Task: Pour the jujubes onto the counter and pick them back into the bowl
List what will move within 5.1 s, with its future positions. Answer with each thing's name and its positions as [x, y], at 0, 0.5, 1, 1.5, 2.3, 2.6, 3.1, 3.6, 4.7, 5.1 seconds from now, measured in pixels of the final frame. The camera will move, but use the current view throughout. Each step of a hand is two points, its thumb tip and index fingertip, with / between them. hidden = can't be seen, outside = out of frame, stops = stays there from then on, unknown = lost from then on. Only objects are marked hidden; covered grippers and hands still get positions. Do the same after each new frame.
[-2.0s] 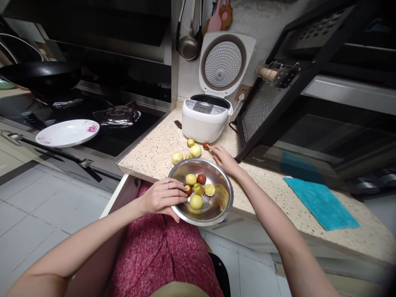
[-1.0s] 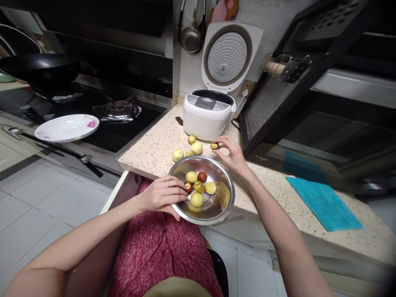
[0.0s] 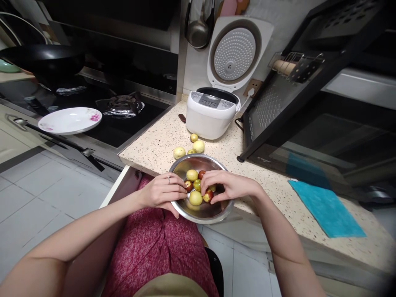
steel bowl: [201, 189] [202, 189] [202, 188] [200, 189] [202, 188] [202, 188] [201, 188] [210, 205] [208, 211] [208, 208]
small yellow-brown jujube: [194, 138] [194, 138] [192, 139] [196, 134] [211, 171] [211, 175] [214, 191] stops
green jujube: hidden hidden hidden hidden hidden hidden hidden [197, 161] [205, 162] [208, 160]
left hand: [184, 215]/[187, 197] [184, 218]/[188, 198] [184, 221]/[187, 199] [185, 220]/[186, 199] [185, 216]/[188, 198] [184, 215]/[187, 198] [184, 210]/[185, 203] [194, 231]/[192, 222] [189, 254]/[185, 228] [192, 241]/[186, 222]
right hand: [209, 204]/[203, 199] [212, 147]/[208, 149] [195, 139]/[187, 141] [197, 136]/[191, 133] [211, 179]/[202, 170] [212, 182]/[200, 173] [213, 171]/[206, 167] [211, 170]/[204, 163] [208, 165]/[203, 161] [208, 164]/[205, 157]

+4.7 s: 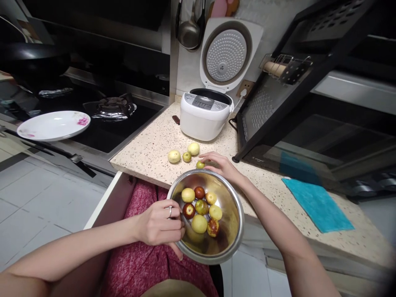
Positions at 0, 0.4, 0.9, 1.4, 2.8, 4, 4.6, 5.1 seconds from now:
steel bowl: [205, 216] [205, 212] [201, 193] stops
green jujube: [200, 165] [203, 162] [203, 180] [202, 179] [214, 185] stops
small green jujube: [187, 157] [187, 157] [187, 157] [187, 157] [197, 157] [202, 171] [199, 173] [199, 173]
left hand: [187, 264]/[182, 235] [189, 249]/[183, 229] [188, 228]/[190, 210] [187, 228]/[191, 208] [187, 219]/[187, 207] [186, 225]/[189, 206] [186, 220]/[192, 205] [186, 218]/[191, 204]
right hand: [203, 168]/[199, 164] [204, 167]/[200, 159] [205, 188]/[199, 178] [205, 185]/[196, 174] [199, 165]/[195, 153] [205, 175]/[198, 168] [204, 163]/[195, 161] [194, 155]/[186, 146]

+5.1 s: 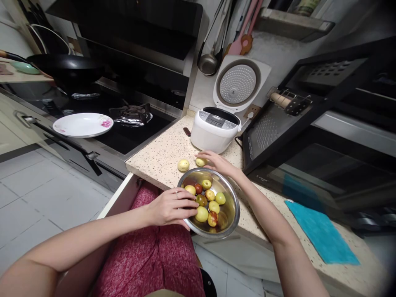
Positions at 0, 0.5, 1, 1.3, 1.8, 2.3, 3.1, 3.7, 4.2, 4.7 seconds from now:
large pale jujube: [200, 161] [210, 157] [212, 183] [209, 184] [205, 184] [203, 184] [199, 183] [198, 179] [195, 178] [185, 162]
large pale jujube: [183, 166] [183, 166] [183, 166] [183, 166] [184, 165] [181, 165] [184, 178] [195, 197] [202, 198] [183, 156]
left hand: [193, 225]/[198, 212] [193, 229]/[198, 213] [191, 230]/[202, 211] [175, 186]/[186, 172] [184, 173]/[193, 160] [181, 172]/[188, 165] [186, 190]/[194, 177] [199, 208]/[208, 199] [201, 207]/[216, 206] [191, 195]/[206, 193]
right hand: [202, 166]/[195, 157] [210, 163]/[203, 156] [211, 194]/[210, 177] [209, 193]/[208, 178] [210, 195]/[203, 182] [210, 197]/[206, 182] [210, 196]/[204, 182] [211, 192]/[206, 180] [211, 190]/[204, 177] [216, 178]/[207, 173]

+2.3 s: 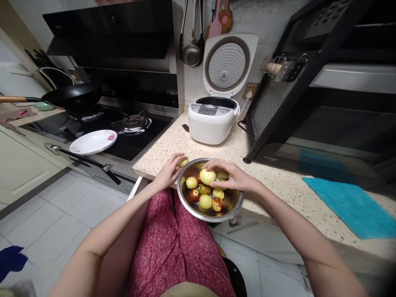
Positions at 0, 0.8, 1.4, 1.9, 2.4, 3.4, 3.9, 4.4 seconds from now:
steel bowl: [210, 190] [210, 190] [210, 190] [210, 190] [210, 189] [207, 175] [203, 156] [197, 149]
large pale jujube: [207, 176] [206, 176] [206, 173] [203, 172] [182, 162] stops
large pale jujube: [183, 162] [187, 173] [203, 189] [211, 190] [176, 154] stops
left hand: [183, 168]/[189, 160] [187, 183]/[191, 170] [202, 198]/[209, 188] [203, 197]/[217, 194] [192, 187]/[205, 182] [188, 178]/[190, 160] [195, 170]/[181, 142] [193, 167]/[182, 142]
right hand: [211, 186]/[205, 172] [211, 185]/[202, 173] [213, 182]/[204, 170] [211, 179]/[202, 168] [215, 167]/[205, 164] [219, 154]/[231, 165] [218, 149]/[228, 159] [206, 138]/[213, 145]

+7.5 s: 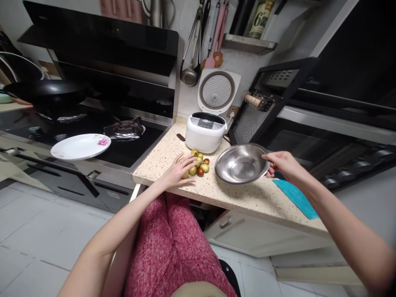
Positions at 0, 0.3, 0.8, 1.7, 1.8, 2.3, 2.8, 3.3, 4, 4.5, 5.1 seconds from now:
steel bowl: [242, 164] [234, 188] [220, 194] [218, 195] stops
red and yellow mottled jujube: hidden hidden hidden hidden hidden [218, 166] [216, 177] [219, 179] stops
left hand: [197, 182]/[200, 161] [202, 200]/[211, 178] [198, 201]/[208, 182] [193, 206]/[203, 186] [194, 205]/[203, 186] [195, 203]/[204, 185] [195, 203]/[202, 187] [194, 204]/[198, 190] [191, 206]/[194, 192] stops
right hand: [256, 156]/[271, 168] [251, 177]/[265, 189] [234, 181]/[244, 188] [213, 168]/[206, 164] [213, 168]/[207, 165] [217, 177]/[211, 171] [214, 187]/[209, 186] [218, 166]/[213, 164] [212, 170]/[204, 166] [211, 170]/[204, 166] [213, 168]/[208, 162]

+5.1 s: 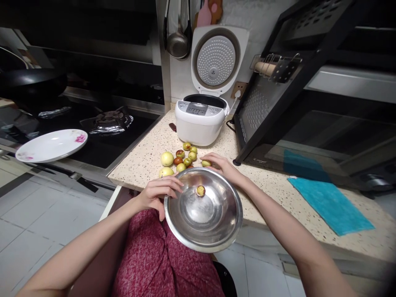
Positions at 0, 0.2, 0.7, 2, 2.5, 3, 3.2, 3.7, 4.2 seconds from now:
green jujube: [192, 156] [192, 156] [192, 156] [192, 156] [192, 157] [199, 159] [203, 160] [207, 170] [206, 190]
flat pale yellow jujube: [206, 163] [210, 156] [205, 180] [209, 211] stops
left hand: [167, 226]/[177, 200] [167, 224]/[177, 200] [167, 224]/[177, 200] [174, 222]/[183, 200] stops
right hand: [206, 167]/[200, 159] [211, 161]/[204, 153] [208, 186]/[198, 178] [212, 175]/[208, 172] [198, 166]/[189, 154] [201, 166]/[193, 159] [204, 163]/[198, 158] [209, 176]/[205, 167] [207, 195]/[199, 193]

